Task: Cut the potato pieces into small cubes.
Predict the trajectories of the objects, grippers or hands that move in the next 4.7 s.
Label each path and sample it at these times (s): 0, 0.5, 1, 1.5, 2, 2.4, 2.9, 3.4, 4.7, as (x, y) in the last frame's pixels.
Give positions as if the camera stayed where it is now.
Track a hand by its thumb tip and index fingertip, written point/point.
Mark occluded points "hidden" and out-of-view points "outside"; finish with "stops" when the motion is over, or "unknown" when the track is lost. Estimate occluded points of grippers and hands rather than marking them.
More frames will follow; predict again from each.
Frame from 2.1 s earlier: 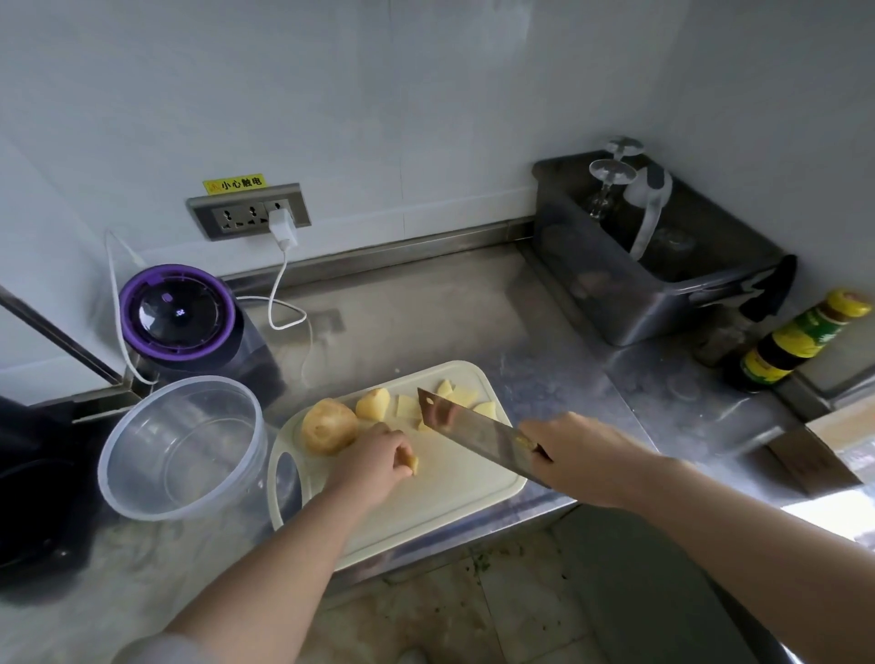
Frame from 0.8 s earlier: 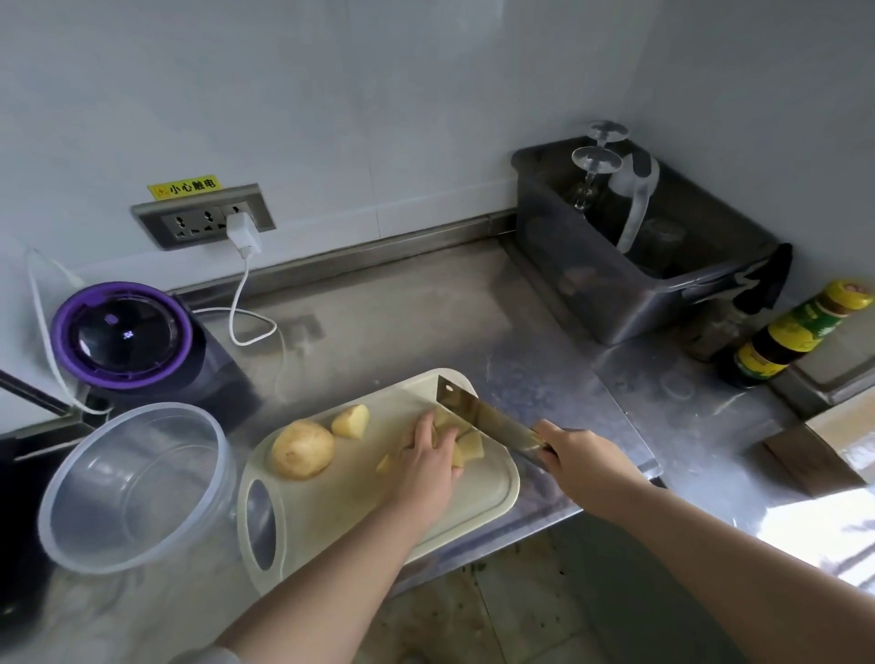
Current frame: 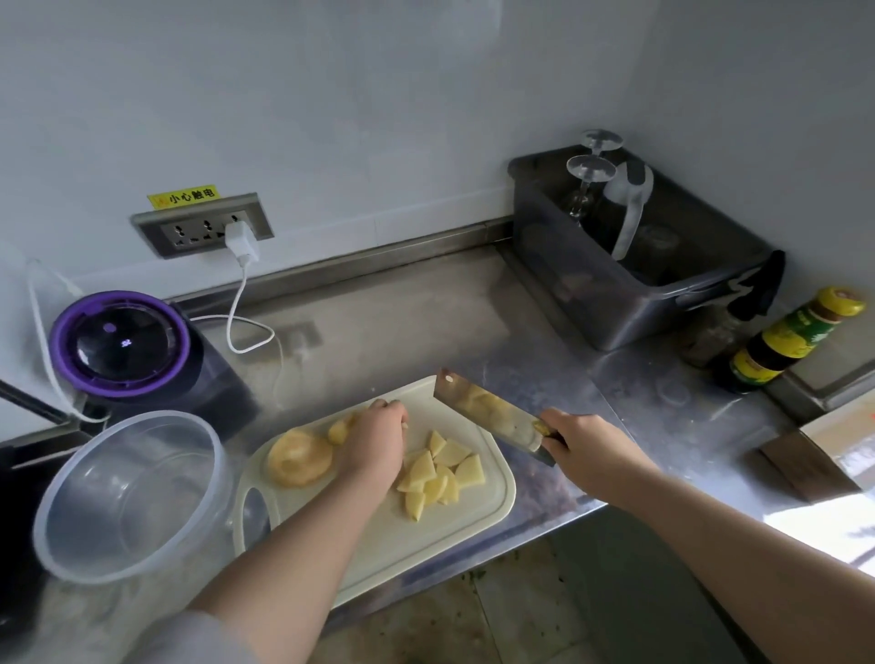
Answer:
steel kitchen knife: (502, 416) (502, 418) (506, 415) (502, 425) (470, 464) (425, 491) (457, 446) (461, 451) (457, 463)
small peeled potato slice: hidden hidden hidden (425, 435) (396, 445) (370, 508) (394, 470) (418, 452) (416, 454)
left hand: (393, 421)/(399, 413) (414, 434)/(414, 405) (431, 420)/(436, 410) (423, 431)/(420, 423) (385, 440)/(391, 435) (365, 508)/(374, 497) (389, 463)/(395, 459) (418, 453)/(406, 448) (420, 451)/(408, 447)
right hand: (547, 431)/(547, 437) (546, 432)/(542, 435) (552, 430)/(550, 437) (550, 441)/(550, 448) (523, 489)/(521, 504) (458, 523)/(449, 520) (493, 471)/(487, 470) (506, 468)/(498, 465) (530, 491)/(499, 477)

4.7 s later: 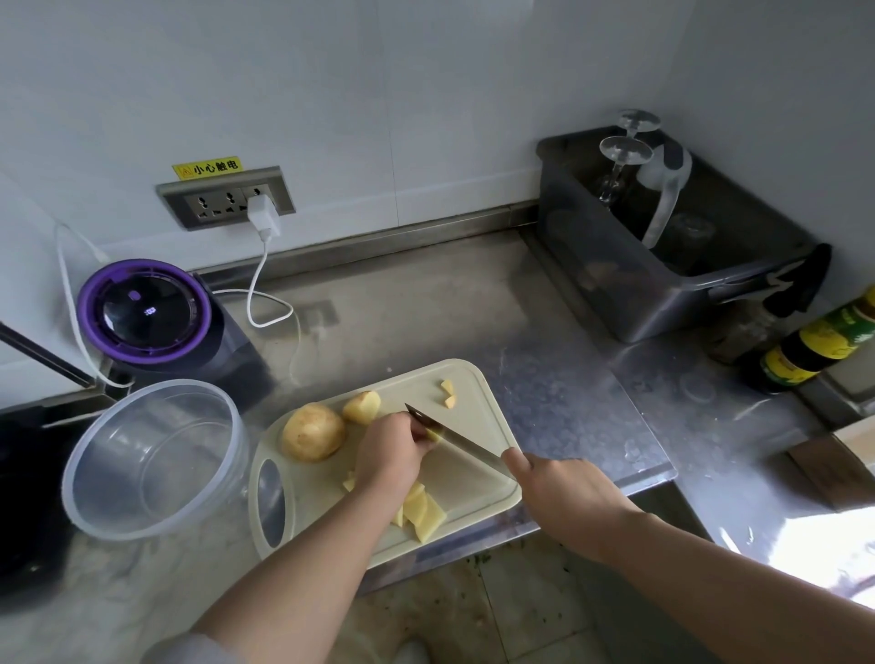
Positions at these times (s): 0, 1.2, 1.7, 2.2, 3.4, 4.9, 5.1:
steel kitchen knife: (470, 448) (492, 418) (505, 404) (485, 429) (499, 394) (472, 425) (468, 429)
small peeled potato slice: (429, 437) (428, 437) (446, 422) (441, 421) (438, 404) hidden hidden
left hand: (433, 434)/(422, 429) (432, 438)/(424, 408) (451, 424)/(442, 408) (444, 421)/(434, 412) (433, 402)/(433, 390) (428, 403)/(423, 401) (423, 402)/(422, 400)
right hand: (544, 479)/(513, 464) (552, 449)/(545, 442) (552, 429)/(551, 432) (554, 467)/(528, 447) (551, 421)/(548, 418) (540, 462)/(510, 440) (529, 478)/(502, 450)

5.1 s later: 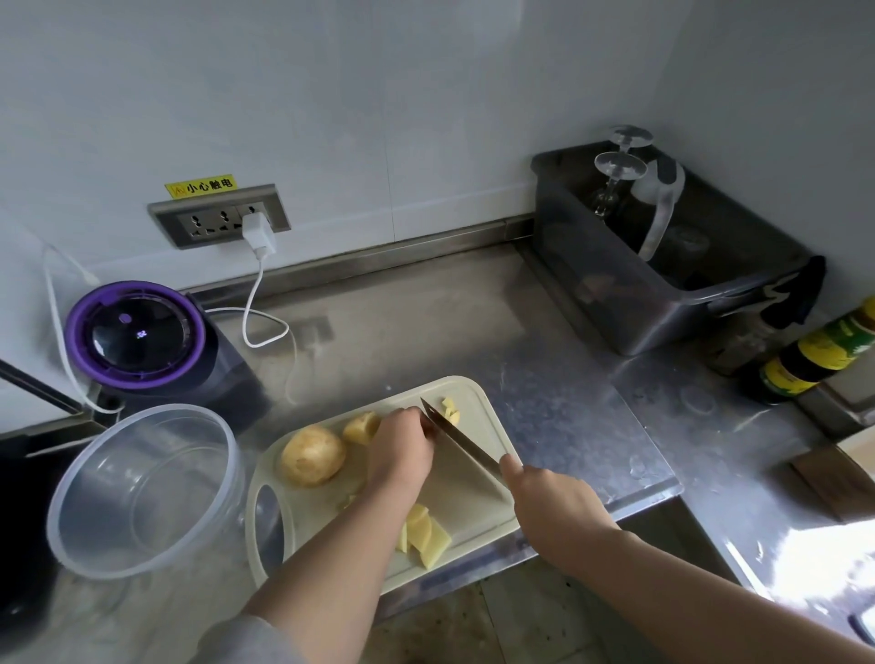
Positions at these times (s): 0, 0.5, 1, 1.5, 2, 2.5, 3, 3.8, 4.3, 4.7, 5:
steel kitchen knife: (472, 449) (488, 432) (492, 436) (492, 435) (489, 440) (499, 425) (504, 434) (485, 469) (461, 455) (467, 445) (473, 445)
peeled potato wedge: hidden hidden (401, 541) (401, 541) (403, 549) (410, 471) (435, 460) (434, 470) (435, 456) stops
left hand: (424, 421)/(423, 419) (416, 411)/(421, 406) (412, 503)/(429, 476) (405, 488)/(415, 474) (401, 541)/(421, 517) (413, 472)/(410, 459) (442, 475)/(432, 440) (443, 476)/(422, 450) (432, 461)/(414, 450) (395, 462)/(403, 460) (382, 505)/(373, 469)
right hand: (536, 499)/(507, 470) (550, 462)/(537, 457) (544, 456)/(534, 449) (541, 455)/(537, 449) (536, 458)/(528, 445) (546, 445)/(549, 448) (554, 459)/(556, 459) (543, 498)/(521, 480) (515, 494)/(492, 467) (519, 473)/(500, 450) (517, 470)/(503, 443)

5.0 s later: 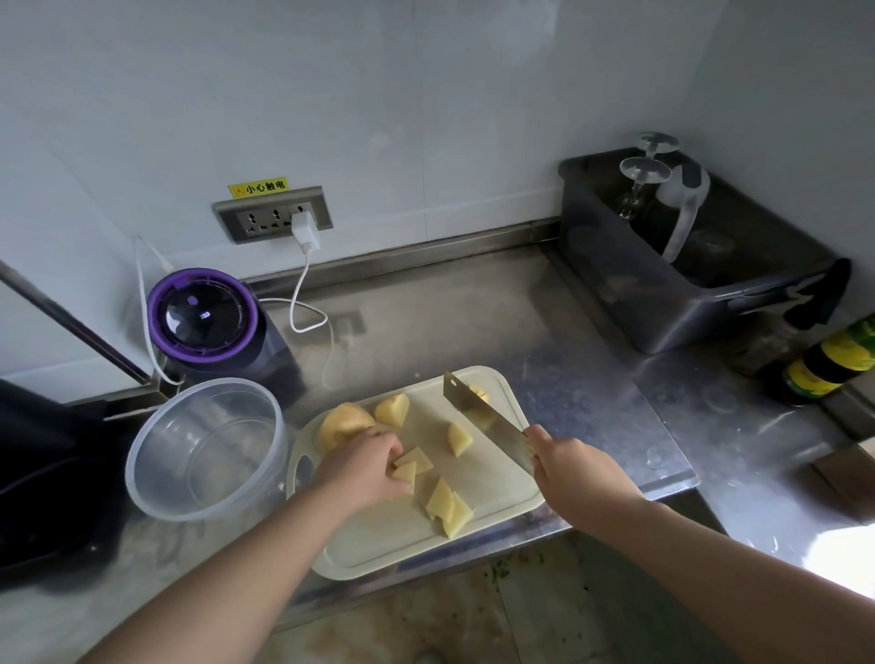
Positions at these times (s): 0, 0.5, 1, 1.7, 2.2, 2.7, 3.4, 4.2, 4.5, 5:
steel kitchen knife: (495, 426) (500, 427) (504, 429) (502, 429) (504, 432) (490, 441) (483, 439) (481, 444) (478, 441) (474, 448)
flat peeled potato slice: (402, 475) (396, 435) hidden hidden hidden hidden hidden hidden hidden hidden
left hand: (410, 477)/(402, 445) (394, 436)/(394, 431) (416, 428)/(419, 426) (420, 470)/(416, 449) (418, 464)/(433, 442) (457, 439)/(443, 423) (449, 426)/(442, 433) (443, 428)/(443, 431) (448, 430)/(442, 429) (448, 431)/(439, 436)
right hand: (536, 450)/(523, 426) (536, 454)/(528, 431) (539, 453)/(529, 429) (539, 457)/(530, 431) (542, 459)/(531, 433) (539, 478)/(520, 458) (547, 481)/(513, 453) (523, 501)/(505, 458) (534, 491)/(508, 461) (527, 506)/(499, 466)

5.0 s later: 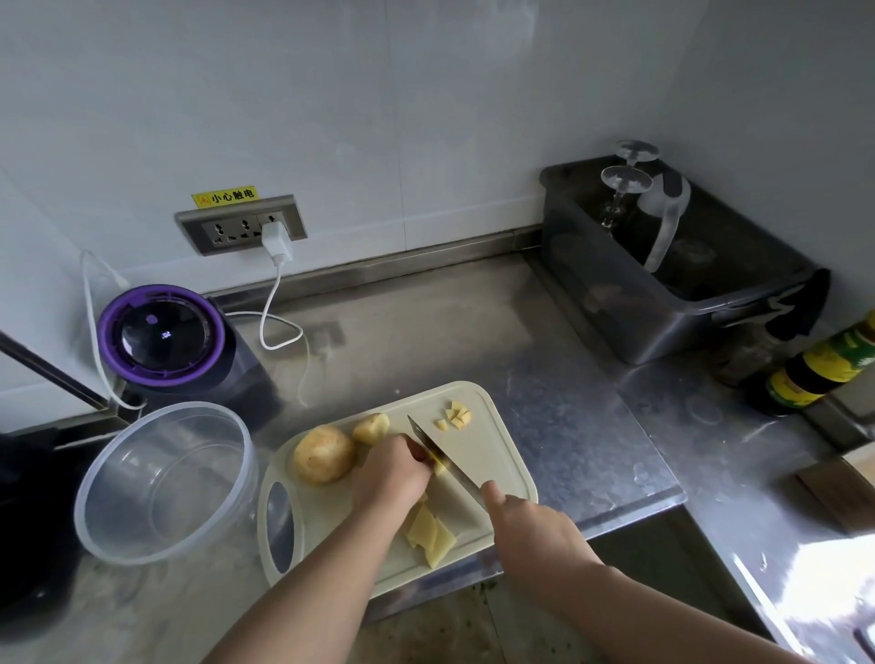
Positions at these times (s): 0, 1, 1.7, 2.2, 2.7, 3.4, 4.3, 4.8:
steel kitchen knife: (457, 471) (483, 475) (466, 481) (485, 477) (492, 492) (557, 483) (493, 485) (489, 477)
flat peeled potato slice: hidden hidden hidden hidden (415, 486) (453, 469) stops
left hand: (430, 451)/(420, 457) (436, 450)/(430, 428) (421, 450)/(422, 442) (434, 438)/(434, 430) (449, 434)/(458, 430) (459, 472)/(458, 452) (439, 474)/(432, 447) (445, 469)/(431, 452)
right hand: (512, 532)/(482, 490) (540, 533)/(513, 504) (517, 544)/(489, 502) (557, 536)/(523, 510) (568, 521)/(518, 485) (657, 531)/(599, 493) (533, 524)/(519, 508) (542, 521)/(520, 500)

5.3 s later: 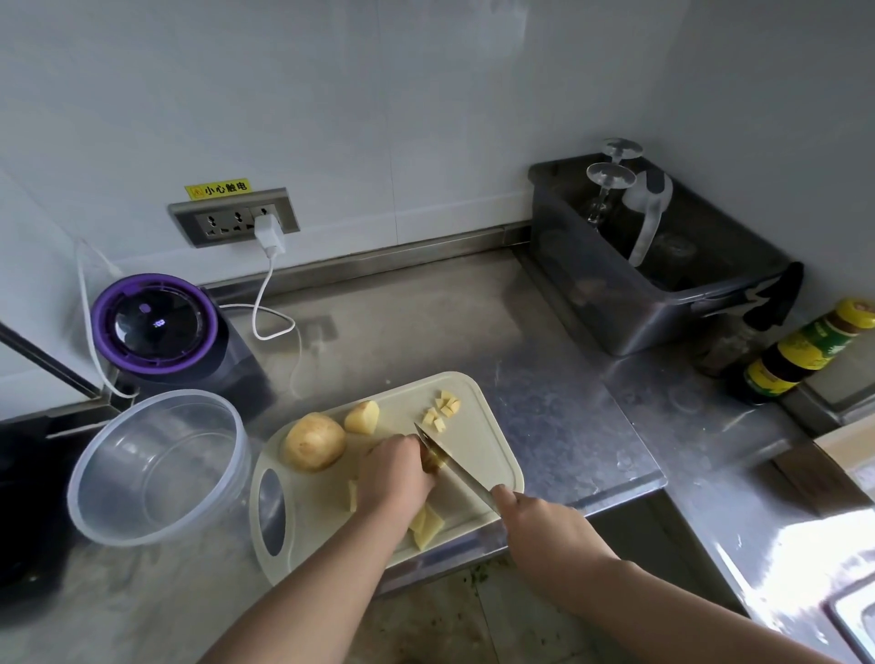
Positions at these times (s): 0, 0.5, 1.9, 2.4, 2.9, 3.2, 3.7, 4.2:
steel kitchen knife: (463, 474) (488, 437) (481, 444) (473, 453) (468, 460) (463, 468) (464, 465) (457, 465)
flat peeled potato slice: (432, 459) (434, 432) hidden hidden hidden hidden hidden hidden
peeled potato chunk: (354, 494) hidden (415, 452) (421, 449) (414, 452) stops
left hand: (425, 457)/(418, 450) (433, 432)/(426, 416) (422, 457)/(416, 424) (412, 457)/(417, 428) (414, 455)/(410, 434) stops
right hand: (538, 523)/(504, 506) (547, 472)/(526, 459) (523, 465)/(506, 449) (525, 479)/(500, 455) (511, 489)/(492, 467) (502, 506)/(485, 481) (510, 495)/(491, 477) (515, 492)/(484, 468)

